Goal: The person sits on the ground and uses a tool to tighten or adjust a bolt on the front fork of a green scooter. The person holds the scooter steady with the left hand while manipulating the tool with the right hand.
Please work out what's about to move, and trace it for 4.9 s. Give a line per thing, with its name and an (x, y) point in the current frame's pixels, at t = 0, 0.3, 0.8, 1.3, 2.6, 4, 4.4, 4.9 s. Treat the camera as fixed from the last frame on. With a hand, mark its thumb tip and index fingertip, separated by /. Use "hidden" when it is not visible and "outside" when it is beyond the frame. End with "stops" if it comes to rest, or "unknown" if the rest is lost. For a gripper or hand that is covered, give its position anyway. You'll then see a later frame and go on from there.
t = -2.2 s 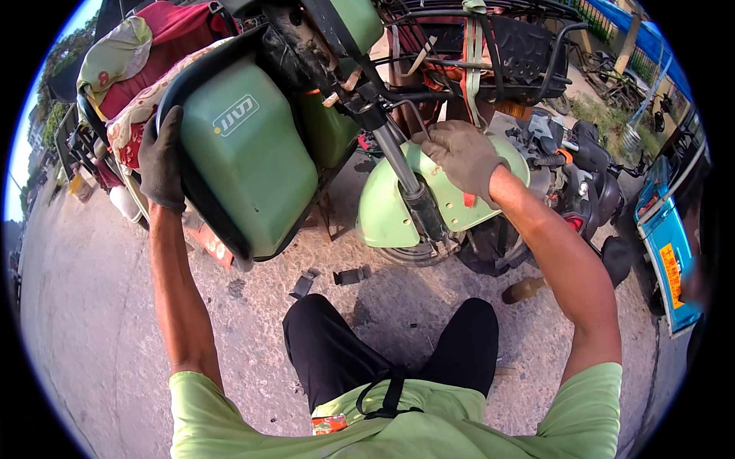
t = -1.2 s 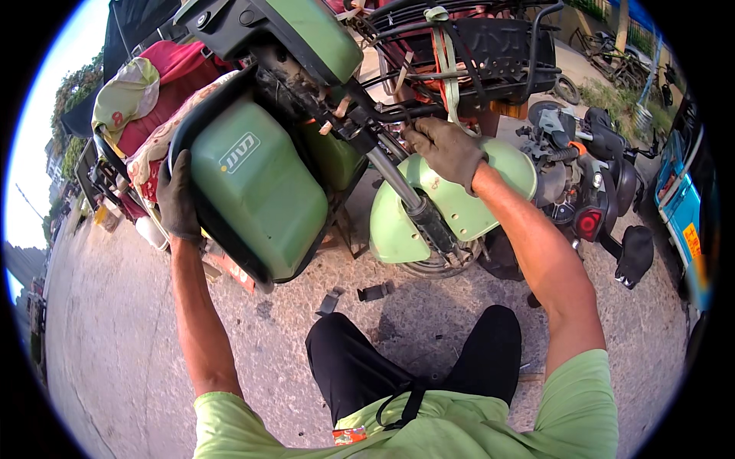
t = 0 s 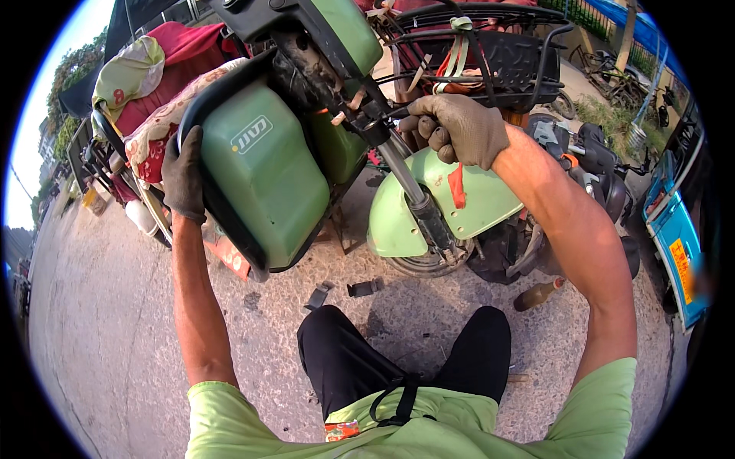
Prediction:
right hand: (411, 108)/(408, 124) (407, 117)/(406, 139) (414, 133)/(421, 135) (415, 131)/(421, 133) (414, 122)/(417, 147) (411, 128)/(415, 150) stops

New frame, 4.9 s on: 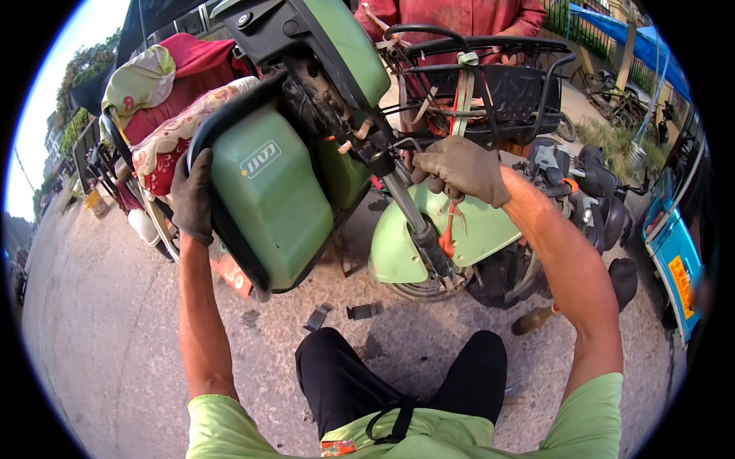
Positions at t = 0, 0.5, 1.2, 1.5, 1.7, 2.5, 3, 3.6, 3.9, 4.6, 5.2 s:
L-shaped metal hex key: (416, 146) (402, 141) (406, 129) (402, 117) (402, 107) (399, 129) (397, 136) (395, 133) (404, 141) (403, 134) (399, 131)
right hand: (415, 161)/(422, 182) (413, 150)/(412, 166) (414, 125)/(411, 126) (409, 120)/(412, 120) (404, 118)/(405, 116) (397, 115)/(407, 117) (400, 122)/(401, 116) (396, 120)/(399, 118) (404, 131)/(411, 130) (403, 123)/(405, 120) (390, 112)/(406, 118)

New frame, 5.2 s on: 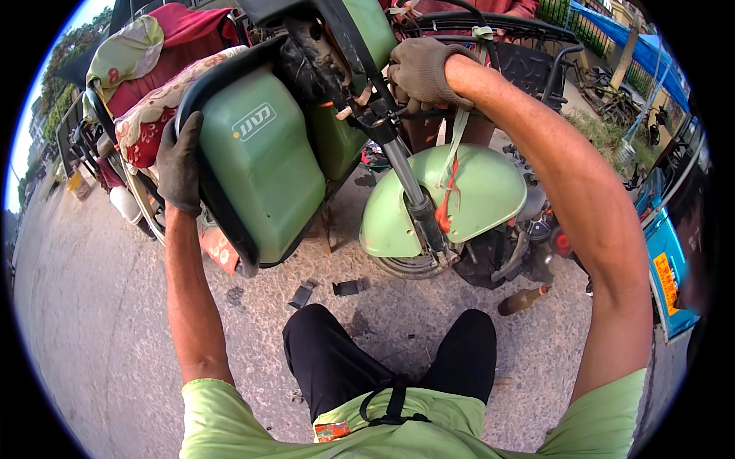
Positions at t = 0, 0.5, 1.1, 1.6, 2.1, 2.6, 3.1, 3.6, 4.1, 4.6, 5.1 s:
L-shaped metal hex key: (400, 101) (403, 81) (401, 86) (399, 88) (398, 96) (406, 113) (412, 131) (421, 120) (413, 130) (410, 114) (411, 108)
right hand: (392, 81)/(407, 89) (405, 99)/(407, 93) (399, 84)/(406, 84) (402, 88)/(402, 81) (395, 85)/(400, 82) (420, 115)/(410, 106) (420, 144)/(425, 143) (422, 130)/(424, 127) (430, 155)/(418, 137) (421, 117)/(420, 110) (412, 93)/(414, 96)

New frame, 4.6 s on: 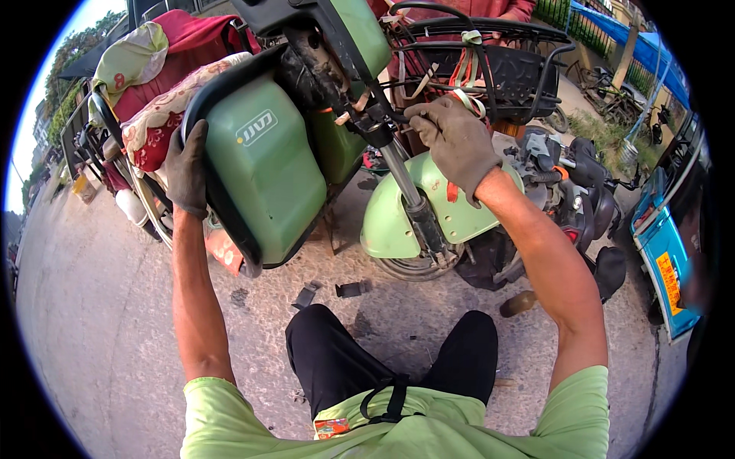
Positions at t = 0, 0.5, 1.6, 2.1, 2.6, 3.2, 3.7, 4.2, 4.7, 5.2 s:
L-shaped metal hex key: (407, 118) (409, 112) (395, 88) (399, 81) (401, 85) (408, 97) (409, 98) (403, 94) (401, 82) (401, 130)
right hand: (417, 121)/(417, 114) (409, 97)/(412, 100) (391, 89)/(403, 90) (395, 91)/(405, 91) (400, 89)/(411, 89) (404, 92)/(415, 97) (404, 92)/(413, 97) (408, 98)/(404, 98) (399, 75)/(393, 100) (431, 142)/(412, 145)

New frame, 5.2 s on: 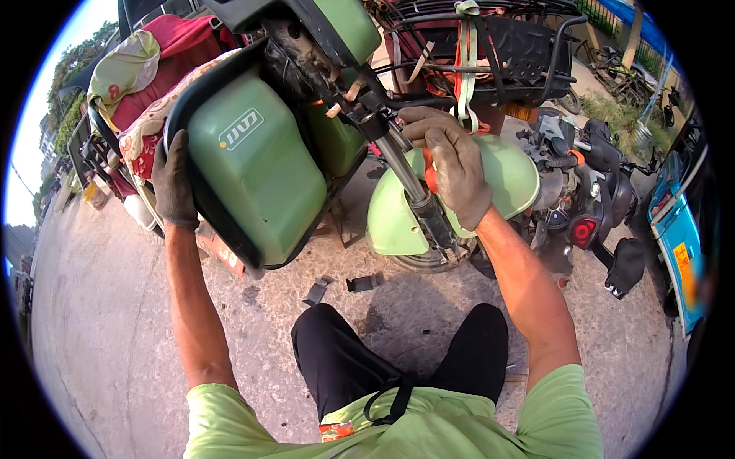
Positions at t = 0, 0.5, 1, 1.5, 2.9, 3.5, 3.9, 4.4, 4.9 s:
L-shaped metal hex key: (397, 119) (407, 111) (419, 117) (420, 118) (412, 119) (409, 125) (412, 100) (406, 96) (399, 90)
right hand: (431, 131)/(412, 135) (420, 106)/(432, 105) (419, 124)/(441, 153) (419, 137)/(433, 156) (415, 125)/(425, 127) (434, 139)/(421, 121) (416, 89)/(419, 83) (402, 84)/(417, 88) (396, 86)/(405, 82)

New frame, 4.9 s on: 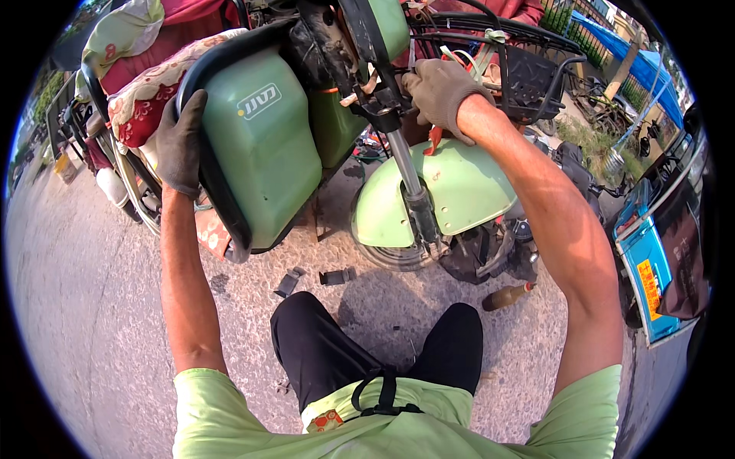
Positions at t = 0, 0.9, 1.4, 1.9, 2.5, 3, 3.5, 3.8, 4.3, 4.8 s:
L-shaped metal hex key: (409, 92) (415, 136) (425, 126) (412, 121) (423, 120) (424, 124) (421, 107) (419, 102) (414, 98) (409, 100)
right hand: (408, 88)/(415, 86) (432, 157)/(423, 155) (424, 150)/(428, 151) (414, 131)/(422, 138) (422, 128)/(427, 135) (445, 135)/(432, 128) (425, 94)/(428, 92) (420, 87)/(429, 96) (412, 88)/(421, 90) (429, 103)/(425, 94)

